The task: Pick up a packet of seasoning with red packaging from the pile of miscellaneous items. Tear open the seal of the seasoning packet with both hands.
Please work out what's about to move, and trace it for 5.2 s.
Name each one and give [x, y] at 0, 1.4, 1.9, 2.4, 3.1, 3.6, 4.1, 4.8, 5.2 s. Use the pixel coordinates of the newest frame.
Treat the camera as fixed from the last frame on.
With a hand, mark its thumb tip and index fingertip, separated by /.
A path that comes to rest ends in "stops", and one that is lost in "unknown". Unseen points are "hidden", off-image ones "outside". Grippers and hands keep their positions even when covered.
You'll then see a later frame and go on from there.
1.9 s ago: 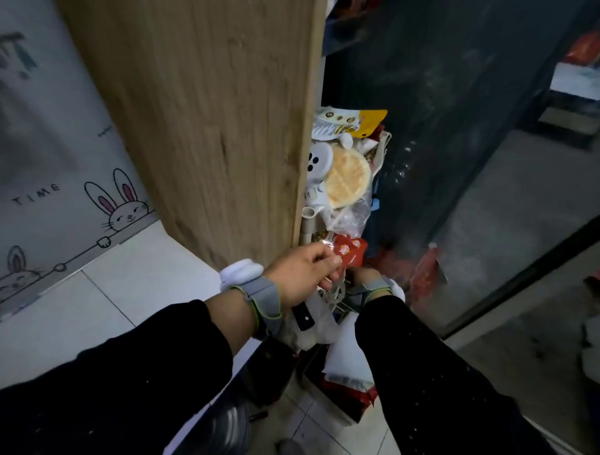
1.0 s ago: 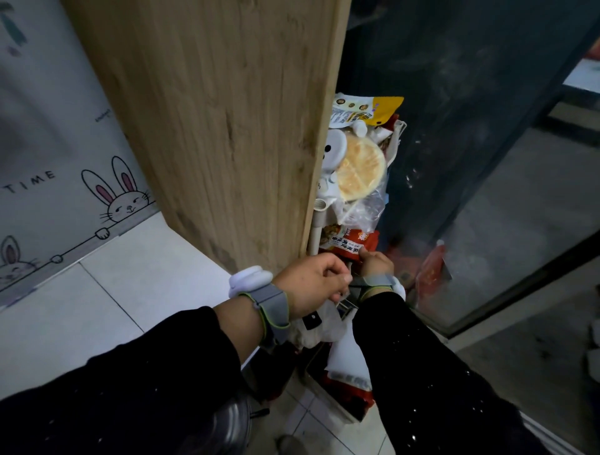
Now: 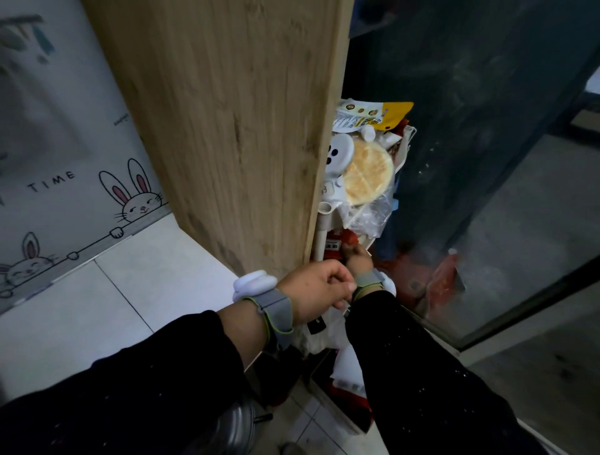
red seasoning packet: [336, 246] [348, 250] [376, 258] [408, 295] [240, 298] [20, 281] outside outside outside
left hand: [355, 282]/[357, 286] [360, 284]/[362, 287] [384, 314]/[386, 319] [392, 309]/[389, 309] [263, 268]/[252, 249] outside outside outside outside
right hand: [344, 244]/[339, 246] [373, 252]/[360, 252] [410, 264]/[408, 277] [458, 274]/[449, 286] [295, 212]/[287, 216] [34, 197]/[59, 195] outside outside outside

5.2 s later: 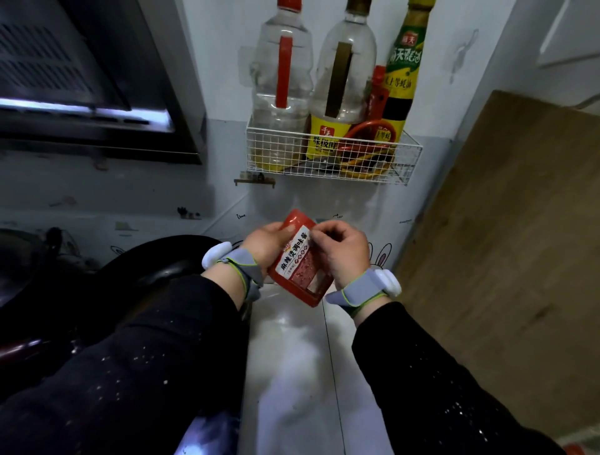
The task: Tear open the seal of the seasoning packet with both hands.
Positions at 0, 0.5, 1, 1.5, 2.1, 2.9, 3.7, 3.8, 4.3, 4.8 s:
red seasoning packet: [303, 261] [294, 263] [295, 267] [301, 252] [301, 269] [279, 285] [289, 265] [287, 274] stops
left hand: [295, 229]/[301, 227] [303, 232]/[296, 233] [299, 222]/[300, 221] [311, 221]/[306, 215] [308, 230]/[310, 238] [302, 244]/[304, 251] [299, 231]/[297, 237] [303, 243]/[298, 246] [304, 246]/[296, 252] [295, 248]/[283, 262]
right hand: [309, 234]/[311, 233] [299, 231]/[306, 232] [301, 244]/[307, 238] [305, 225]/[308, 228] [300, 222]/[304, 219] [296, 237]/[307, 247] [296, 223]/[306, 232] [292, 227]/[303, 238] [286, 229]/[297, 241] [289, 231]/[296, 248]

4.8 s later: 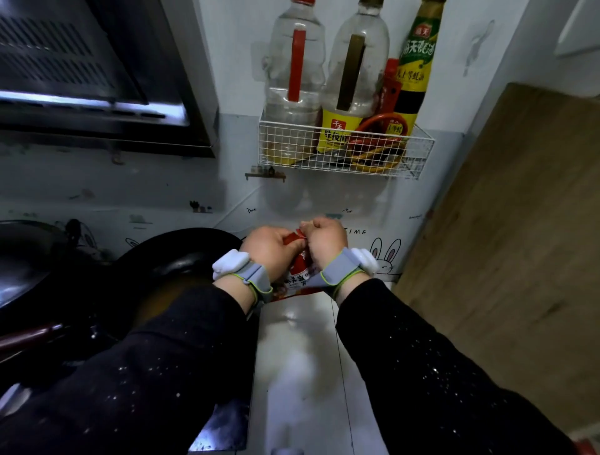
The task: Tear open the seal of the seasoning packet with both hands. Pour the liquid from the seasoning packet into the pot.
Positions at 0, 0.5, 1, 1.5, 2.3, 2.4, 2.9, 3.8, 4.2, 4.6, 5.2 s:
red seasoning packet: [296, 267] [289, 278] [289, 266] [297, 263] [300, 266] [294, 262] [262, 250] [193, 229] [168, 224] [157, 220] [145, 206]
left hand: [305, 240]/[293, 253] [305, 250]/[295, 252] [300, 239]/[293, 245] [305, 237]/[291, 246] [305, 240]/[292, 248] [299, 238]/[287, 244] [269, 218]/[261, 224] [149, 217]/[189, 248] [134, 222]/[164, 220] [114, 217]/[148, 212] [116, 186]/[140, 193]
right hand: [299, 224]/[306, 240] [290, 231]/[297, 244] [300, 224]/[307, 240] [295, 264]/[306, 240] [304, 262]/[314, 245] [300, 262]/[311, 237] [276, 218]/[271, 210] [212, 202]/[212, 193] [209, 230]/[207, 223] [195, 237]/[195, 219] [192, 238]/[196, 202]

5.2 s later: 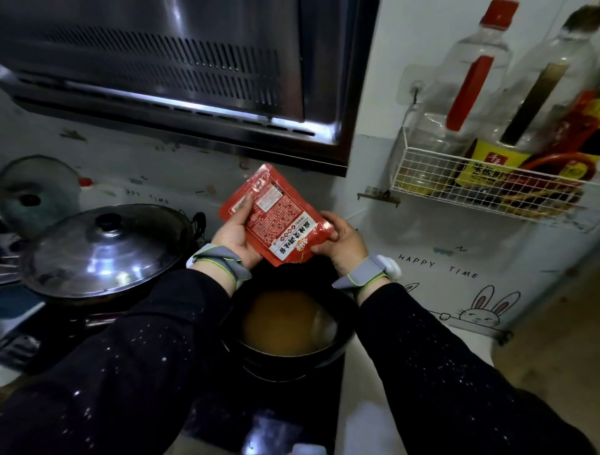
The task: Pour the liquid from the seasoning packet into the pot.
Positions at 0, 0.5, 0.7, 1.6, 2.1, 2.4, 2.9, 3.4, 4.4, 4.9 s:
red seasoning packet: [277, 216] [284, 217] [282, 218] [280, 211] [283, 216] [287, 221] [287, 213] [289, 213] [290, 211] [288, 207]
left hand: [261, 195]/[275, 204] [273, 199]/[280, 205] [277, 204]/[277, 206] [285, 217]/[285, 210] [289, 221]/[288, 213] [270, 189]/[278, 200] [287, 216]/[285, 209] [285, 201]/[286, 203] [290, 224]/[284, 216] [292, 232]/[285, 223]
right hand: [312, 254]/[317, 218] [302, 241]/[307, 231] [302, 234]/[304, 231] [296, 231]/[298, 224] [291, 208]/[294, 204] [292, 208]/[297, 206] [297, 221]/[301, 212] [296, 220]/[300, 211] [295, 231]/[301, 220] [296, 229]/[301, 217]

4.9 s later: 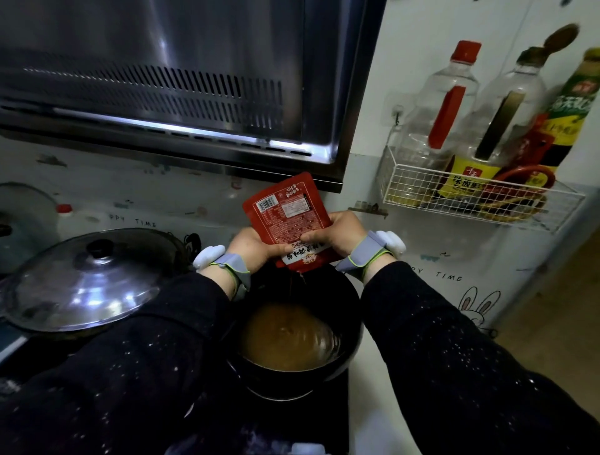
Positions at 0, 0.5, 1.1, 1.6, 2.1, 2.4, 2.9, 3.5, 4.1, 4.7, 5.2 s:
red seasoning packet: [291, 223] [288, 220] [290, 220] [287, 222] [294, 231] [295, 236] [299, 236] [292, 225] stops
left hand: [295, 247]/[288, 240] [294, 248]/[289, 237] [301, 247]/[295, 234] [300, 251]/[295, 238] [286, 224]/[282, 225] [293, 231]/[288, 228] [296, 228]/[290, 229] [288, 221]/[284, 220] [296, 252]/[291, 242] [294, 242]/[287, 244] [298, 257]/[289, 248]
right hand: [300, 244]/[304, 232] [302, 251]/[308, 240] [299, 249]/[304, 239] [297, 248]/[303, 240] [297, 239]/[299, 233] [296, 231]/[300, 229] [304, 227]/[305, 226] [303, 251]/[304, 242] [299, 246]/[304, 238] [307, 262]/[313, 248] [301, 260]/[314, 248]

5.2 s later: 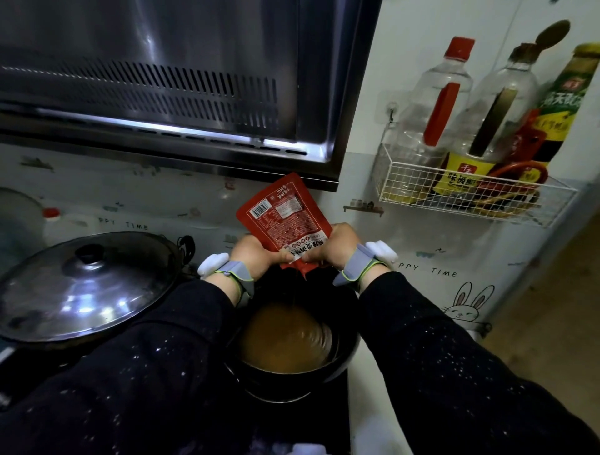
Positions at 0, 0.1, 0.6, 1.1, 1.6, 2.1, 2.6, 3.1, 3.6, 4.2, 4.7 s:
red seasoning packet: [286, 221] [285, 221] [284, 230] [296, 246] [295, 239] [288, 228] [282, 219] [282, 210] [281, 204] [282, 210] [282, 214]
left hand: [295, 258]/[285, 249] [295, 257]/[286, 249] [284, 223]/[280, 223] [270, 218]/[278, 226] [288, 246]/[288, 245] [285, 251]/[282, 239] [288, 247]/[285, 235] [289, 235]/[286, 226] [290, 243]/[287, 229] [293, 247]/[290, 232] [280, 235]/[280, 231]
right hand: [298, 260]/[311, 248] [300, 259]/[310, 247] [299, 270]/[302, 255] [293, 217]/[297, 222] [297, 209]/[298, 212] [297, 237]/[302, 231] [305, 238]/[307, 235] [297, 241]/[298, 228] [295, 241]/[302, 238] [294, 246]/[299, 238] [294, 248]/[298, 244]

